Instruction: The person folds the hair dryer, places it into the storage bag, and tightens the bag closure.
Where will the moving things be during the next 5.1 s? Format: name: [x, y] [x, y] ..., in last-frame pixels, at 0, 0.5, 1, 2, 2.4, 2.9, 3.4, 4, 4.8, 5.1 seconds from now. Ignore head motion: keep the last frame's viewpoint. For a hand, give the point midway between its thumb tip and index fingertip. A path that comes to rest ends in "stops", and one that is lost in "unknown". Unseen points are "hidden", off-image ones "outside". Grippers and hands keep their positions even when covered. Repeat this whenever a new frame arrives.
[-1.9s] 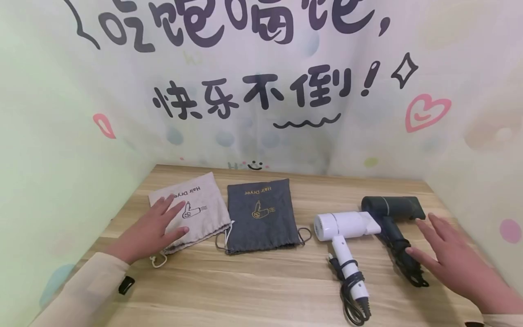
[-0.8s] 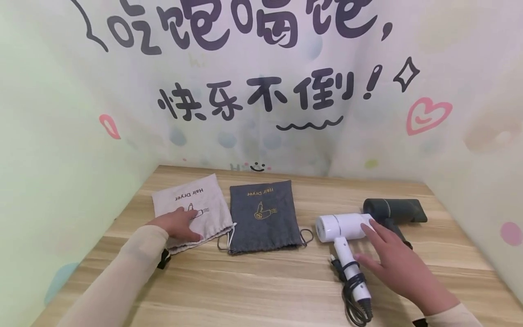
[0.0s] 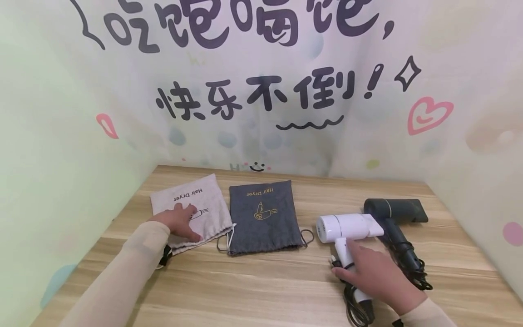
white folding hair dryer: [344, 243] [343, 242] [341, 241] [341, 239] [341, 237] [341, 237] [341, 238] [347, 222] [341, 214] [337, 213]
right hand: [338, 256] [338, 256] [339, 255] [342, 258] [346, 252] [348, 253] [357, 257] [365, 237] [362, 224] [357, 222]

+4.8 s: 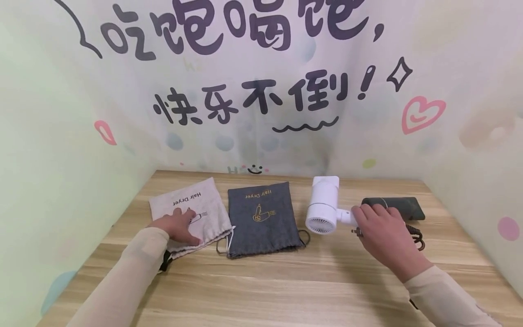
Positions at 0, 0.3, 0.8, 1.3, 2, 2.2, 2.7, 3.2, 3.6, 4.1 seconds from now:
white folding hair dryer: [337, 213] [334, 213] [327, 212] [322, 211] [318, 215] [316, 216] [314, 217] [311, 217] [302, 215] [291, 219]
right hand: [359, 223] [353, 221] [348, 220] [341, 218] [337, 222] [335, 223] [333, 223] [330, 223] [322, 221] [313, 222]

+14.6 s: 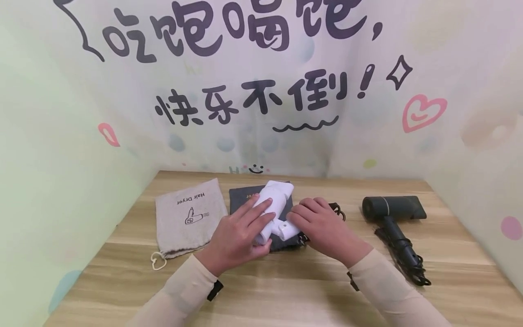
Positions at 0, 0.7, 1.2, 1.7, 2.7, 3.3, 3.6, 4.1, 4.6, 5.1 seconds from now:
white folding hair dryer: [279, 218] [280, 217] [282, 218] [281, 219] [284, 222] [289, 224] [288, 221] [286, 222] [282, 228] [281, 229]
left hand: [270, 225] [272, 227] [273, 229] [271, 231] [274, 232] [279, 235] [278, 234] [272, 235] [267, 240] [264, 241]
right hand: [296, 223] [296, 222] [298, 223] [295, 226] [293, 228] [296, 230] [295, 228] [295, 235] [293, 236] [290, 242]

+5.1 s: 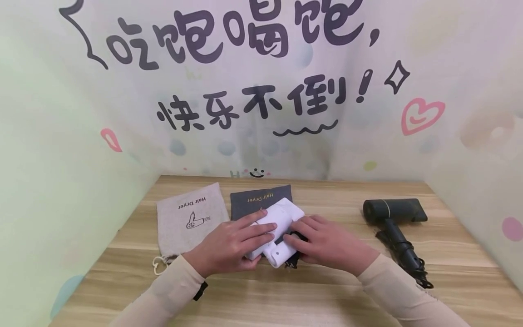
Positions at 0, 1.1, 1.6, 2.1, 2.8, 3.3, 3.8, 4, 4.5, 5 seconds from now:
white folding hair dryer: [282, 232] [284, 231] [285, 231] [284, 227] [298, 213] [305, 211] [304, 214] [304, 214] [302, 215] [300, 218]
left hand: [265, 244] [265, 241] [265, 240] [264, 239] [253, 227] [260, 249] [254, 240] [258, 239] [259, 228] [261, 222]
right hand: [291, 245] [293, 248] [294, 250] [292, 248] [305, 232] [311, 229] [312, 232] [312, 234] [310, 234] [309, 237]

